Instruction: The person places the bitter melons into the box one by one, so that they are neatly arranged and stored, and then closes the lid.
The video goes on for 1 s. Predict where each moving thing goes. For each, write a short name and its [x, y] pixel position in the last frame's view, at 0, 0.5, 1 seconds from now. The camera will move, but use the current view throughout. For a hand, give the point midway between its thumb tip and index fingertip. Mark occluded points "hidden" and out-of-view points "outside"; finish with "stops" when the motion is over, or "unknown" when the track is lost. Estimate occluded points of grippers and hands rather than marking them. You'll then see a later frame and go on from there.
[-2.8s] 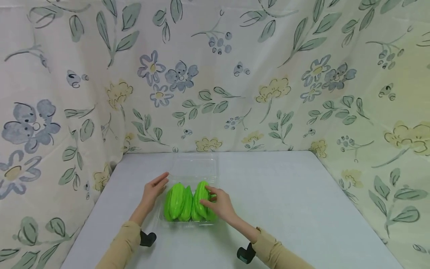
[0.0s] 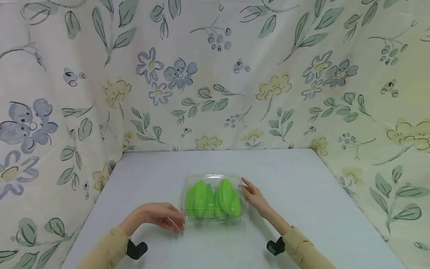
left hand: [182, 220] [186, 222] [187, 212]
right hand: [242, 184] [246, 214] [243, 212]

